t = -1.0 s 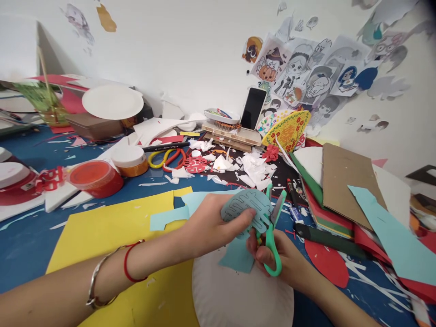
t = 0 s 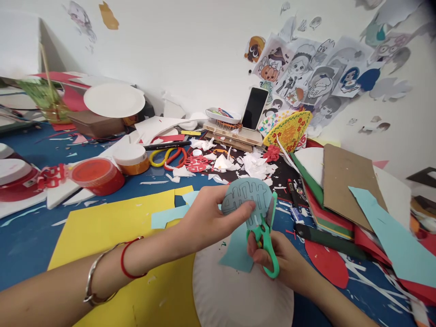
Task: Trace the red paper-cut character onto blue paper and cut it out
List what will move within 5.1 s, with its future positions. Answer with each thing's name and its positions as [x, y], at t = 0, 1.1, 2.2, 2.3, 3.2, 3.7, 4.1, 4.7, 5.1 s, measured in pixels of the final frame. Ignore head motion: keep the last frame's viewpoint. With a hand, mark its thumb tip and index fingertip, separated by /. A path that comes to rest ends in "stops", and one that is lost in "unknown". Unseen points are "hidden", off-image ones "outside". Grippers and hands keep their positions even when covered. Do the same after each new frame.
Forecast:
green-handled scissors: [264, 235] [271, 236] [274, 238] [272, 237] [265, 232] [263, 230] [261, 232] [258, 236] [259, 237]
blue paper with traced character: [247, 201] [252, 215] [257, 219] [255, 214] [248, 201] [256, 184] [263, 183] [268, 189] [271, 197]
left hand: [251, 202]/[243, 216] [253, 212]/[249, 228] [256, 218]/[254, 233] [255, 213]/[255, 227] [256, 211]/[253, 213] [251, 205]/[242, 215] [249, 200]/[248, 205] [251, 198]/[244, 208] [252, 204]/[247, 215]
right hand: [253, 255]/[256, 258] [257, 252]/[257, 254] [263, 256]/[258, 261] [261, 254]/[255, 258] [251, 252]/[256, 258] [251, 251]/[257, 257] [242, 253]/[256, 259] [239, 259]/[255, 265] [242, 264]/[252, 265]

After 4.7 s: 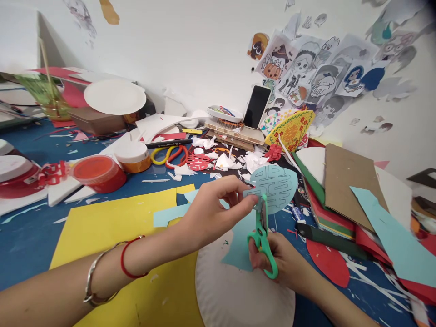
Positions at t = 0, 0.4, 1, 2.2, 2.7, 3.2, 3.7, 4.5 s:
green-handled scissors: [261, 235] [262, 236] [266, 232] [266, 236] [265, 235] [264, 237] [266, 239] [270, 239]
blue paper with traced character: [272, 188] [276, 196] [266, 191] [249, 203] [248, 206] [247, 205] [250, 213] [252, 219]
left hand: [254, 197]/[248, 207] [256, 203]/[250, 214] [255, 209]/[249, 221] [260, 207]/[250, 222] [257, 204]/[248, 221] [256, 199]/[240, 216] [258, 207]/[247, 222] [260, 213]/[248, 228]
right hand: [242, 258]/[257, 263] [246, 263]/[255, 263] [252, 259]/[257, 261] [254, 259]/[258, 263] [247, 258]/[261, 265] [244, 258]/[260, 263] [254, 259]/[259, 263] [255, 259]/[258, 261]

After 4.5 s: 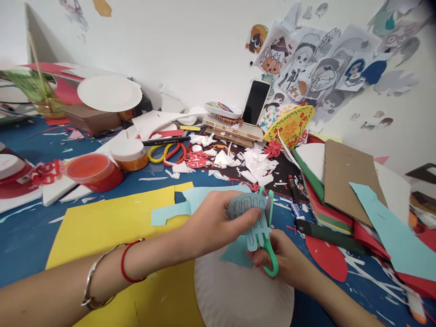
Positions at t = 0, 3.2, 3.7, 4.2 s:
green-handled scissors: [268, 236] [274, 222] [269, 232] [266, 229]
blue paper with traced character: [250, 216] [260, 233] [246, 218] [247, 206]
left hand: [258, 210]/[247, 226] [263, 210]/[261, 230] [259, 204]/[250, 220] [259, 213]/[250, 218]
right hand: [253, 256]/[256, 258] [247, 252]/[238, 245] [247, 253]/[262, 259] [252, 248]/[259, 256]

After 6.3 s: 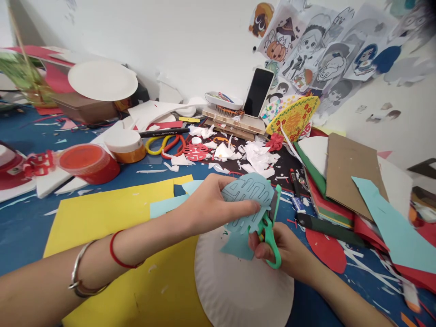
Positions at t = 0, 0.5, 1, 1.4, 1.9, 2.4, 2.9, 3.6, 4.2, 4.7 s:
blue paper with traced character: [249, 199] [253, 187] [255, 187] [254, 189] [252, 201] [254, 207] [254, 205] [248, 190] [252, 185] [264, 176]
left hand: [258, 206]/[248, 212] [261, 198]/[250, 205] [261, 196]/[247, 208] [261, 201]/[251, 209] [260, 206]/[247, 218] [263, 211]/[255, 221] [262, 209]/[257, 220] [253, 192]/[243, 203] [254, 204]/[252, 210] [255, 193]/[252, 196]
right hand: [251, 252]/[260, 253] [248, 256]/[259, 255] [247, 255]/[259, 256] [247, 260]/[257, 256] [260, 249]/[260, 250] [260, 247]/[263, 248] [259, 245]/[261, 248] [249, 245]/[259, 251] stops

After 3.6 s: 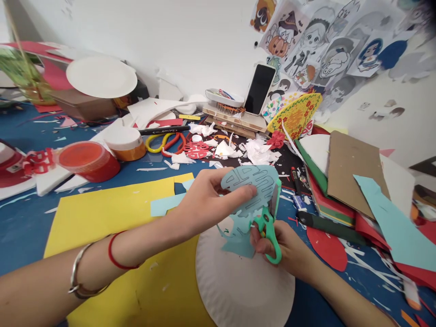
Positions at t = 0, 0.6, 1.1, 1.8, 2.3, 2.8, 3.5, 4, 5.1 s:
green-handled scissors: [268, 221] [267, 219] [265, 222] [263, 227] stops
blue paper with traced character: [250, 188] [254, 183] [266, 173] [277, 186] [277, 190] [278, 189] [276, 188] [279, 190] [277, 192]
left hand: [255, 190]/[245, 202] [256, 202]/[253, 209] [257, 192]/[253, 194] [261, 191]/[245, 198] [260, 195]/[246, 200] [264, 196]/[247, 203] [258, 200]/[252, 210] [261, 198]/[251, 208] [260, 201]/[250, 213]
right hand: [251, 244]/[261, 249] [252, 242]/[262, 248] [250, 244]/[261, 250] [243, 258]/[258, 259] [247, 259]/[256, 260] [245, 254]/[259, 256] [250, 254]/[258, 255] [249, 250]/[261, 255] [252, 253]/[259, 254]

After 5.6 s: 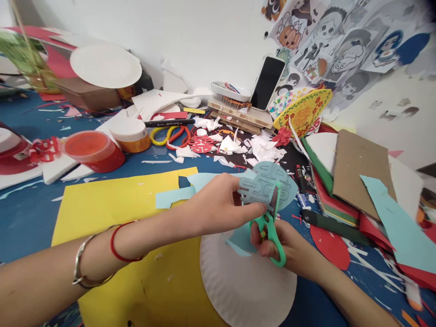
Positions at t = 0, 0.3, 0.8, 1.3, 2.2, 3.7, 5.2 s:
green-handled scissors: [269, 222] [269, 222] [269, 223] [270, 222] [279, 223] [279, 221] [271, 217]
blue paper with traced character: [268, 186] [264, 187] [267, 189] [266, 189] [261, 205] [260, 205] [261, 176]
left hand: [262, 207]/[258, 215] [262, 208]/[241, 213] [264, 207]/[255, 219] [268, 207]/[252, 220] [250, 205]/[245, 217] [257, 204]/[259, 214] [257, 195]/[251, 200]

